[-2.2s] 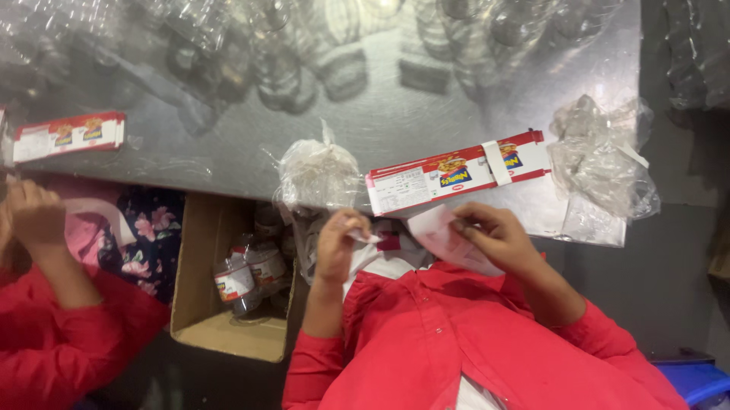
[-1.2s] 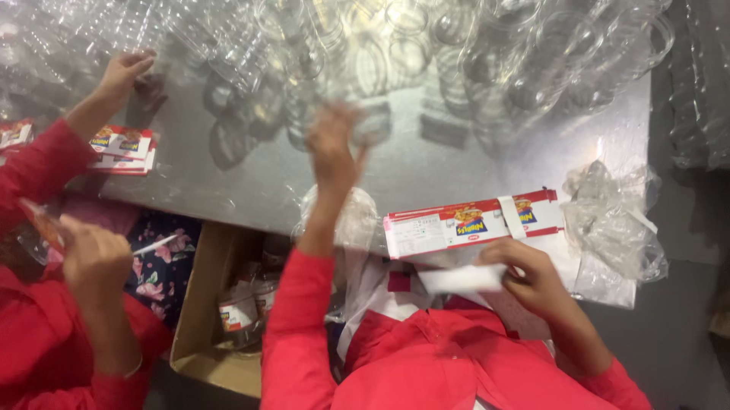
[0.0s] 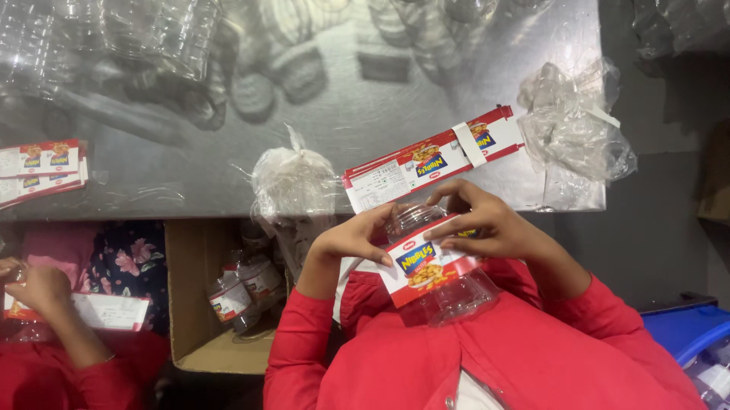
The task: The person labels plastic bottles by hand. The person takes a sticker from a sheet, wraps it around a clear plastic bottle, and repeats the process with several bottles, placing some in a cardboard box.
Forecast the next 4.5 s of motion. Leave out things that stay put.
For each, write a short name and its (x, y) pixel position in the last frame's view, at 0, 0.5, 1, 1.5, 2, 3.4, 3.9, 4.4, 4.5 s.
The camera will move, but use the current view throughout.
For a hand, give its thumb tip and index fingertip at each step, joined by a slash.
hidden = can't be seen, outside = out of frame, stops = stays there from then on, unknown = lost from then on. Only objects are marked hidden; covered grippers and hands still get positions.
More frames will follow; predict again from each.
clear plastic jar: (439, 264) (439, 258) (404, 166) (423, 197) (382, 202) hidden hidden hidden hidden
red and white sticker label: (424, 262) (428, 245) (387, 170) (419, 194) (379, 201) hidden hidden hidden hidden
red and white sticker label: hidden hidden hidden hidden hidden (408, 235) (425, 217) (467, 188) (465, 188)
left hand: (386, 264)/(415, 213) (393, 260)/(407, 214) (383, 201)/(356, 181) (402, 204)/(387, 190) (353, 210)/(337, 197) (394, 234)/(398, 216) (367, 240)/(367, 229) (364, 221)/(368, 215) (374, 226)/(377, 222)
right hand: (444, 249)/(432, 239) (454, 236)/(440, 221) (423, 222)/(422, 202) (429, 238)/(440, 225) (427, 185)/(422, 166) (412, 241)/(409, 223) (448, 211)/(445, 200) (545, 164)/(573, 148) (534, 161)/(564, 142)

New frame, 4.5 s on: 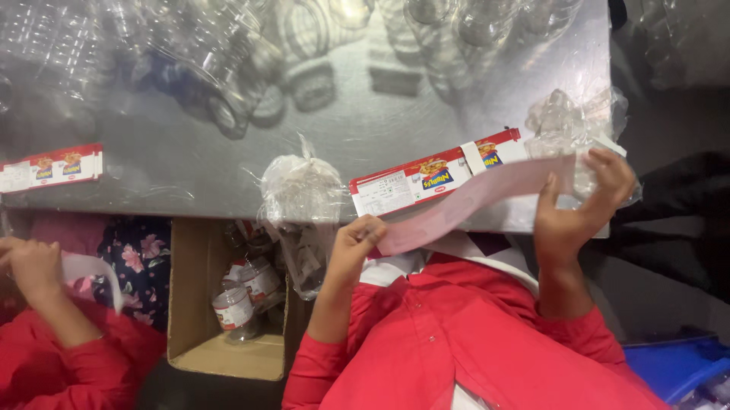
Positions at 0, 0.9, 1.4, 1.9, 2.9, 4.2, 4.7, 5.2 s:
clear plastic jar: hidden hidden hidden hidden (309, 131) (435, 272) (413, 168) (432, 203)
red and white sticker label: (473, 200) (435, 238) (417, 263) (451, 223) (592, 236) (422, 247) (402, 172) (424, 200)
left hand: (382, 232)/(385, 229) (319, 234)/(329, 230) (392, 259)/(387, 228) (268, 73)/(248, 50) (289, 126)/(262, 126) (385, 266)/(388, 221) (407, 208)/(369, 192) (398, 202)/(392, 191)
right hand: (543, 178)/(573, 162) (445, 234)/(441, 228) (411, 236)/(399, 227) (496, 239)/(482, 222) (568, 216)/(554, 209) (458, 248)/(441, 227) (434, 230)/(446, 208) (434, 232)/(435, 223)

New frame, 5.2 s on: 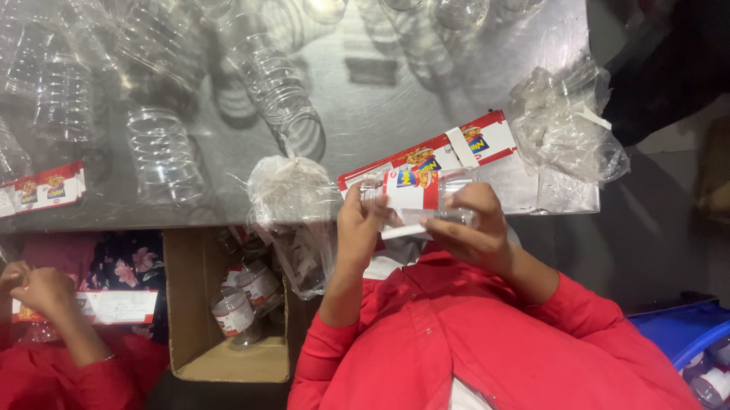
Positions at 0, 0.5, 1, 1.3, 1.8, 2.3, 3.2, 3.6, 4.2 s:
clear plastic jar: (420, 198) (314, 215) (239, 271) hidden hidden hidden hidden hidden hidden
red and white sticker label: (411, 196) (316, 215) (239, 271) hidden hidden hidden hidden hidden hidden
red and white sticker label: hidden hidden (425, 182) (419, 200) (413, 248) (456, 243) (493, 208) (498, 227) (436, 246)
left hand: (388, 198)/(381, 187) (333, 226)/(313, 212) (354, 241)/(341, 212) (383, 234)/(373, 203) (381, 229)/(386, 228) (398, 245)/(402, 230) (388, 232)/(389, 227) (412, 242)/(411, 231) (382, 222)/(385, 215)
right hand: (425, 227)/(425, 218) (409, 204)/(408, 176) (417, 205)/(420, 197) (412, 246)/(410, 230) (420, 236)/(412, 230) (485, 240)/(490, 236) (570, 183)/(601, 150) (423, 243)/(417, 215) (423, 234)/(418, 230)

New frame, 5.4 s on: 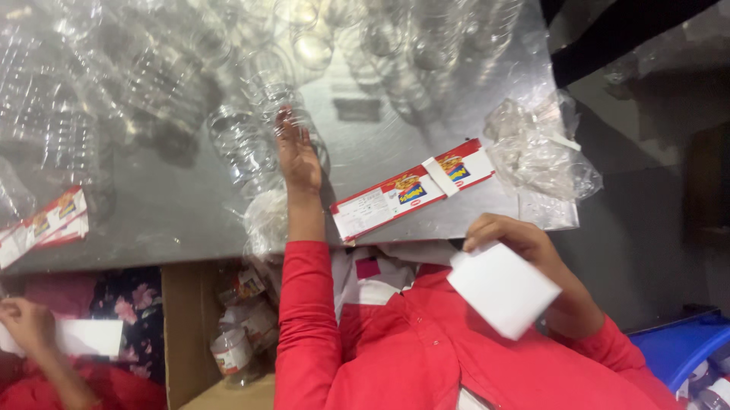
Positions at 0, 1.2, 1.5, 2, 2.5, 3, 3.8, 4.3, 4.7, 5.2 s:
clear plastic jar: (285, 120) (443, 285) (439, 281) (401, 207) (398, 187) (405, 192) (403, 194) (400, 198) (389, 197) (234, 332)
red and white sticker label: (502, 289) (432, 281) (431, 271) (376, 199) (392, 188) (397, 191) (397, 195) (396, 197) (386, 196) (240, 322)
left hand: (290, 127)/(287, 113) (401, 298)/(409, 255) (393, 289)/(403, 242) (376, 235)/(353, 205) (394, 211)/(369, 201) (391, 211)/(373, 198) (387, 214)/(375, 206) (386, 214)/(375, 202) (369, 217)/(361, 203) (240, 328)/(200, 327)
right hand: (486, 267)/(480, 257) (438, 271)/(429, 261) (447, 260)/(436, 251) (410, 259)/(418, 223) (413, 241)/(419, 228) (416, 230)/(409, 221) (415, 216)/(410, 211) (407, 212)/(417, 174) (407, 203)/(411, 172) (392, 236)/(383, 220)

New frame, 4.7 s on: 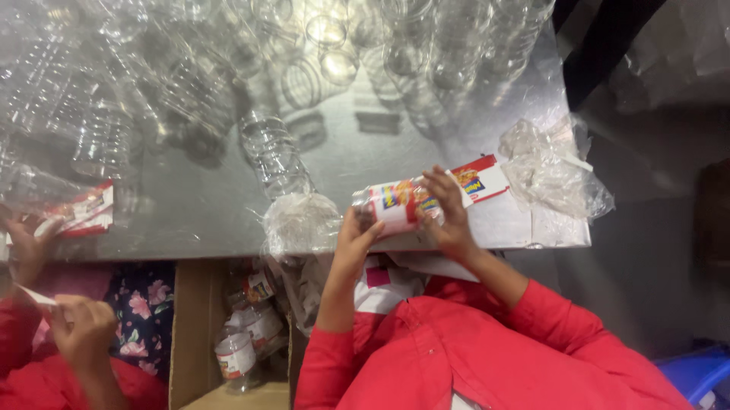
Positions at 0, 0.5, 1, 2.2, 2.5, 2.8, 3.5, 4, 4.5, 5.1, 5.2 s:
clear plastic jar: (401, 205) (238, 333) (270, 363) stops
red and white sticker label: (397, 206) (244, 324) hidden hidden hidden hidden hidden hidden hidden hidden hidden
red and white sticker label: hidden hidden (412, 233) (405, 272) (425, 258) (419, 263) (441, 293) (442, 286) (431, 277) (438, 236) (440, 236)
left hand: (378, 225)/(371, 212) (244, 329)/(205, 326) (367, 258)/(363, 243) (371, 264)/(376, 267) (320, 249)/(325, 243) (417, 275)/(415, 257) (406, 264)/(402, 249) (400, 257)/(402, 249) (402, 251)/(400, 242) (307, 264)/(303, 260) (306, 261)/(302, 253)
right hand: (417, 214)/(423, 184) (400, 246)/(392, 230) (399, 259)/(403, 253) (407, 276)/(395, 270) (431, 249)/(424, 240) (443, 261)/(443, 235) (427, 260)/(422, 253) (427, 261)/(420, 252) (418, 256)/(411, 247) (454, 235)/(444, 229) (446, 237)/(436, 232)

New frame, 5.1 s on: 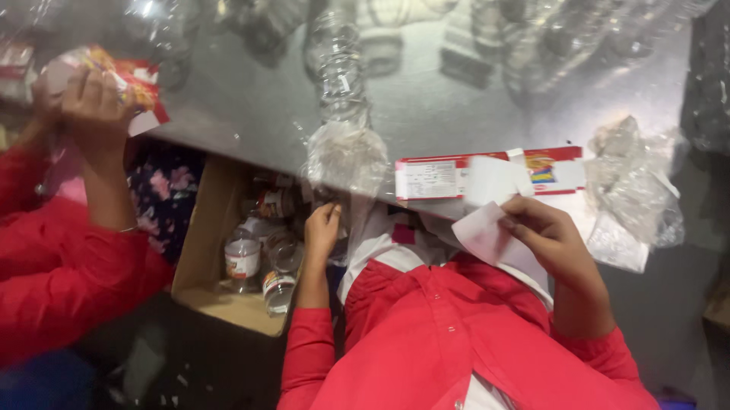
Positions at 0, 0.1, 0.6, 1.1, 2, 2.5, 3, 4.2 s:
clear plastic jar: (340, 75) (340, 75) (340, 75) (354, 89) (469, 277) (464, 245) (458, 166) (256, 220)
red and white sticker label: (490, 222) (492, 223) (451, 221) (547, 257) (450, 267) (442, 217) (440, 167) (258, 218)
left hand: (338, 203)/(334, 198) (340, 200)/(338, 192) (421, 190)/(424, 167) (352, 69)/(330, 27) (406, 272)/(433, 235) (409, 241)/(418, 200) (440, 195)/(413, 174) (263, 214)/(221, 215)
right hand: (508, 227)/(500, 218) (499, 226)/(489, 218) (475, 237)/(471, 219) (584, 240)/(580, 228) (466, 263)/(459, 251) (492, 253)/(482, 213) (459, 227)/(475, 209) (448, 207)/(452, 184)

